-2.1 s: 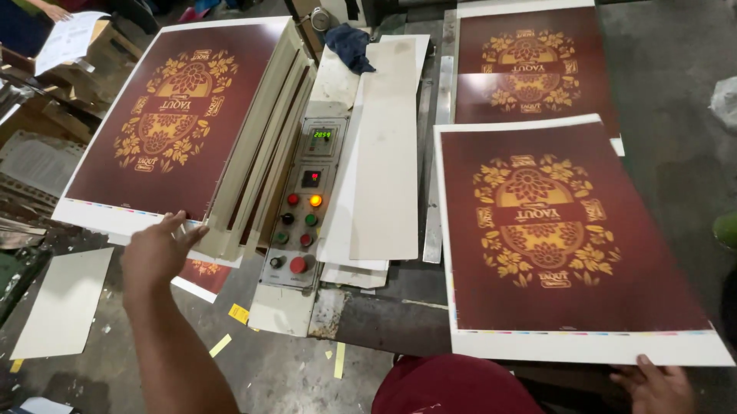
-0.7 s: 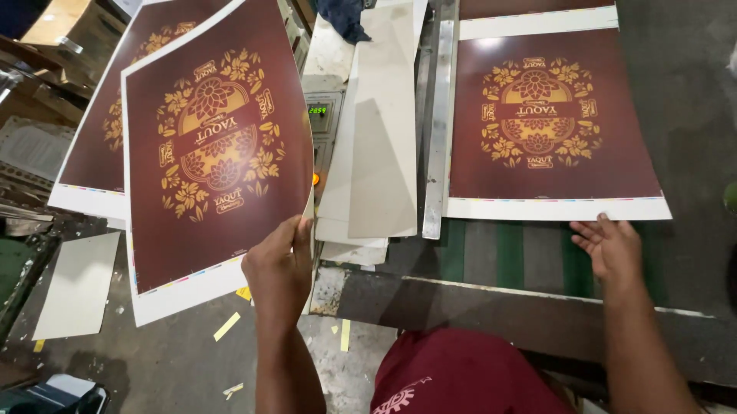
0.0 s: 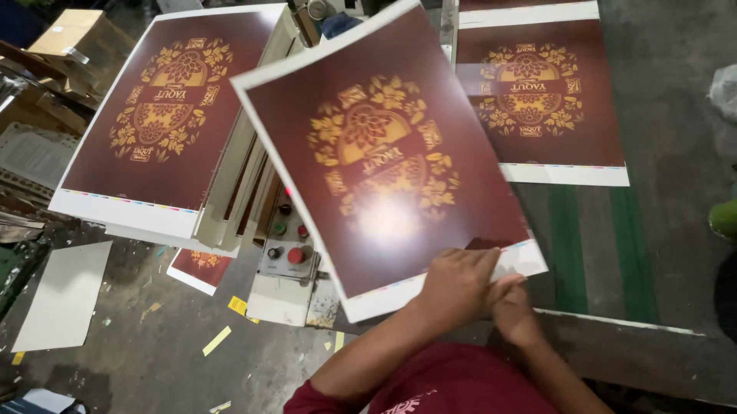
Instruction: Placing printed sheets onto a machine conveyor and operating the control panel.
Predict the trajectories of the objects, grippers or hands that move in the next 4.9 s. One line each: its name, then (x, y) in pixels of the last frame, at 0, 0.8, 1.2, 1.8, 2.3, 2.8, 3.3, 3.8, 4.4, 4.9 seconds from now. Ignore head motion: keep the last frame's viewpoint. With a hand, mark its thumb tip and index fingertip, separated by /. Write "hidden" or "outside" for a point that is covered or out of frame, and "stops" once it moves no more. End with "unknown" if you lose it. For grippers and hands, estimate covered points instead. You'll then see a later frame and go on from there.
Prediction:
maroon and gold printed sheet: (382, 155) (550, 208) (549, 193) (541, 54) (541, 54) (541, 54) (541, 54) (541, 54) (541, 54) hidden
maroon and gold printed sheet: (173, 98) (190, 92) (193, 94) (227, 130) (369, 174) (491, 192) (556, 212) (546, 182) (545, 122) (545, 122)
maroon and gold printed sheet: hidden hidden hidden (184, 93) (184, 93) (184, 93) (184, 93) (190, 93) (277, 177) (416, 189)
left hand: (513, 272)/(491, 258) (203, 219)/(181, 209) (170, 215)/(170, 233) (271, 226)/(271, 226) (504, 265)/(490, 265) (245, 205)/(226, 193) (201, 223)/(181, 210) (148, 211)/(150, 230) (406, 261)/(397, 268) (417, 251)/(411, 242)
right hand: (480, 283)/(480, 292) (645, 357)/(649, 345) (617, 341)/(619, 334) (580, 280)/(580, 271) (472, 304)/(466, 293) (578, 318)/(576, 308) (646, 363)/(648, 355) (608, 312)/(611, 304) (515, 296)/(509, 281) (519, 297)/(515, 291)

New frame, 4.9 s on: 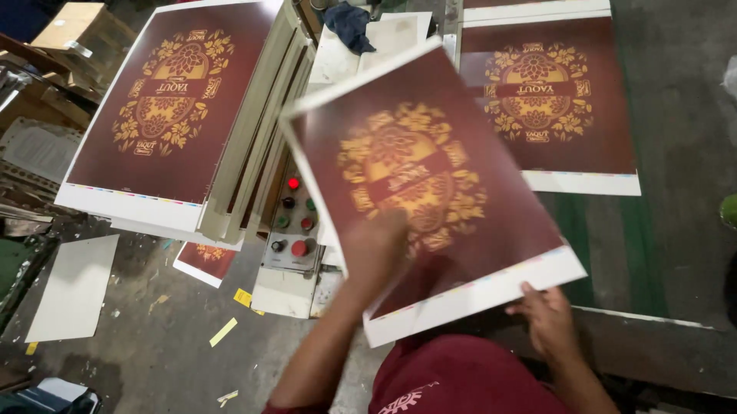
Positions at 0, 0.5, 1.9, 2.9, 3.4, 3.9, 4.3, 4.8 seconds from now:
maroon and gold printed sheet: (411, 178) (524, 185) (508, 15) stops
maroon and gold printed sheet: (173, 90) (173, 90) (166, 127) (478, 156) (556, 184) (550, 180) (550, 141) outside
maroon and gold printed sheet: hidden hidden (51, 127) (51, 127) (146, 90) (150, 107) (154, 116) (238, 155)
left hand: (414, 242)/(407, 232) (196, 215)/(165, 209) (223, 204)/(233, 199) (252, 210)/(200, 194) (188, 233)/(178, 216) (201, 222)/(191, 238) (182, 225)/(182, 236) (401, 221)/(398, 227)
right hand: (520, 283)/(516, 277) (630, 316)/(634, 306) (545, 280)/(542, 268) (580, 275)/(584, 259) (656, 322)/(649, 311) (642, 302)/(650, 295) (630, 249)/(631, 248) (462, 260)/(457, 240)

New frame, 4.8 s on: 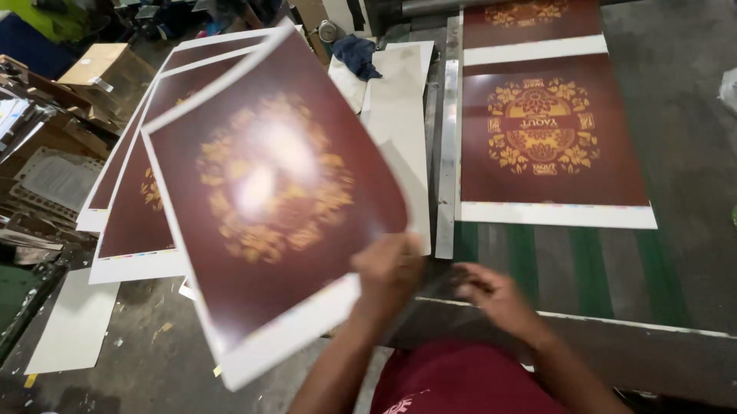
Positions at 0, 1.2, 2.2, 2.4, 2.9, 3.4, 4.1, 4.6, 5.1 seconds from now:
maroon and gold printed sheet: (276, 175) (568, 211) (543, 147) stops
maroon and gold printed sheet: (144, 195) (211, 141) (211, 142) (171, 140) (317, 150) (464, 161) (557, 213) (539, 164) (498, 37)
maroon and gold printed sheet: hidden hidden (254, 183) (254, 183) (254, 183) (254, 183) (248, 134) (238, 139) (329, 137)
left hand: (411, 243)/(408, 249) (230, 252)/(233, 232) (197, 215)/(196, 221) (160, 202)/(171, 218) (444, 263)/(435, 243) (321, 257)/(294, 218) (276, 229)/(275, 217) (273, 228)/(272, 216) (417, 265)/(415, 244)
right hand: (468, 285)/(462, 265) (662, 355)/(669, 344) (601, 294)/(613, 286) (547, 278)/(546, 267) (450, 246)/(434, 241) (592, 292)/(598, 274) (682, 361)/(684, 350) (647, 267)/(648, 260) (486, 276)/(480, 254)

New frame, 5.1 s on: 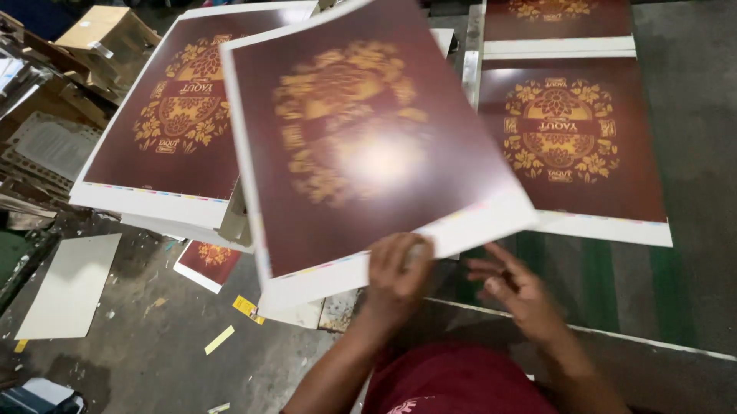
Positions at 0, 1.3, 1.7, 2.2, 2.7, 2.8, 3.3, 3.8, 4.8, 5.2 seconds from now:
maroon and gold printed sheet: (346, 121) (596, 220) (577, 189) (549, 109) stops
maroon and gold printed sheet: (190, 92) (219, 108) (238, 115) (246, 139) (373, 169) (398, 178) (539, 198) (586, 222) (542, 143) (542, 143)
maroon and gold printed sheet: hidden hidden (189, 89) (189, 89) (189, 89) (189, 89) (189, 89) (205, 85) (319, 166) (416, 152)
left hand: (429, 261)/(428, 240) (216, 201)/(214, 222) (300, 219)/(296, 233) (330, 246)/(324, 250) (504, 289)/(486, 278) (461, 269)/(448, 262) (224, 221)/(180, 215) (176, 205)/(178, 221) (456, 273)/(444, 278) (495, 276)/(482, 262)
right hand: (498, 275)/(492, 252) (681, 387)/(687, 372) (636, 332)/(644, 322) (614, 296)/(619, 289) (494, 301)/(494, 301) (516, 296)/(511, 294) (644, 341)/(652, 325) (718, 379)/(730, 359) (527, 295)/(524, 278) (522, 292)/(521, 290)

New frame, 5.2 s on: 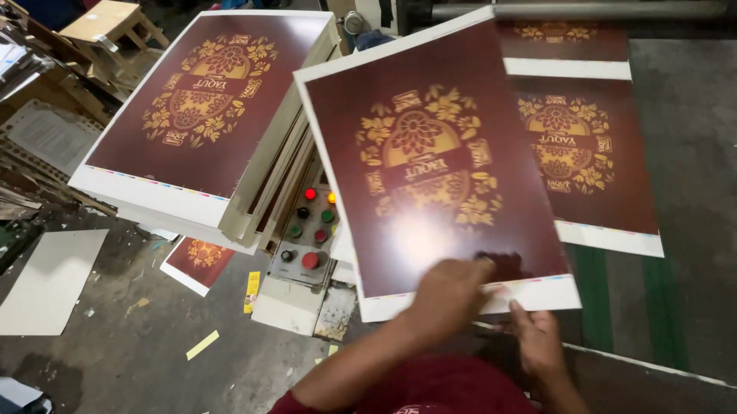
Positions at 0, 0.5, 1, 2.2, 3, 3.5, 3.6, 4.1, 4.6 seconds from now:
maroon and gold printed sheet: (426, 164) (523, 219) (572, 247) (580, 111) stops
maroon and gold printed sheet: (210, 89) (210, 89) (247, 82) (373, 171) (536, 202) (588, 239) (590, 241) (590, 197) (593, 68)
maroon and gold printed sheet: hidden hidden hidden (212, 88) (212, 88) (226, 89) (225, 85) (244, 94) (234, 108)
left hand: (497, 288)/(486, 274) (240, 217)/(201, 204) (189, 202)/(184, 212) (474, 279)/(461, 286) (240, 205)/(201, 195) (195, 203)/(193, 200) (168, 185)/(160, 198) (257, 213)/(243, 227) (247, 207)/(250, 219)
right hand: (517, 310)/(515, 308) (606, 365)/(606, 348) (675, 408)/(676, 393) (499, 320)/(496, 300) (610, 358)/(615, 351) outside outside (639, 374)/(646, 368) (616, 335)/(621, 328)

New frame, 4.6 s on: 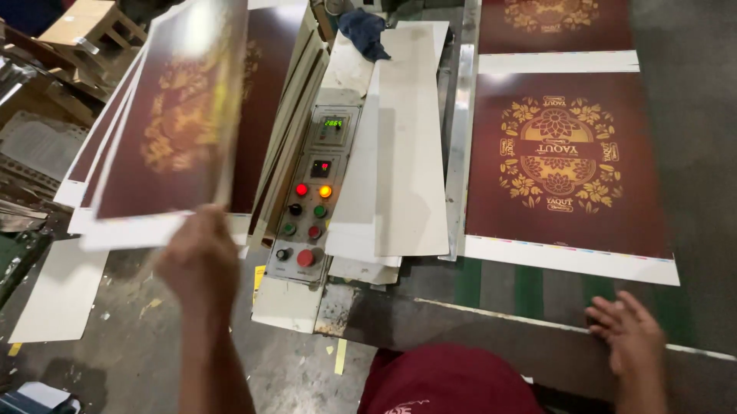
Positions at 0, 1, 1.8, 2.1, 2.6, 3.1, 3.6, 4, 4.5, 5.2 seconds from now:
maroon and gold printed sheet: (190, 103) (482, 170) (577, 209) (567, 185) (568, 134) stops
maroon and gold printed sheet: (256, 103) (256, 103) (216, 112) (205, 117) (217, 101) (223, 128) (392, 168) (564, 197) (570, 203) (552, 147)
maroon and gold printed sheet: hidden hidden hidden hidden (175, 120) (175, 120) (175, 120) (178, 124) (205, 140) (275, 126)
left hand: (220, 210)/(225, 222) (295, 218)/(279, 197) (261, 217)/(244, 238) (240, 206)/(234, 231) (199, 192)/(201, 208) (399, 230)/(398, 233) (441, 284)/(433, 260) (273, 231)/(237, 204) (267, 217)/(264, 210) (382, 249)/(376, 234)
right hand: (616, 301)/(621, 294) (566, 306)/(567, 296) (649, 363)/(657, 353) (627, 318)/(633, 311) (601, 307)/(610, 296) (468, 285)/(465, 257) (535, 287)/(534, 264) (652, 354)/(664, 332) (636, 348)/(643, 338) (542, 281)/(539, 267)

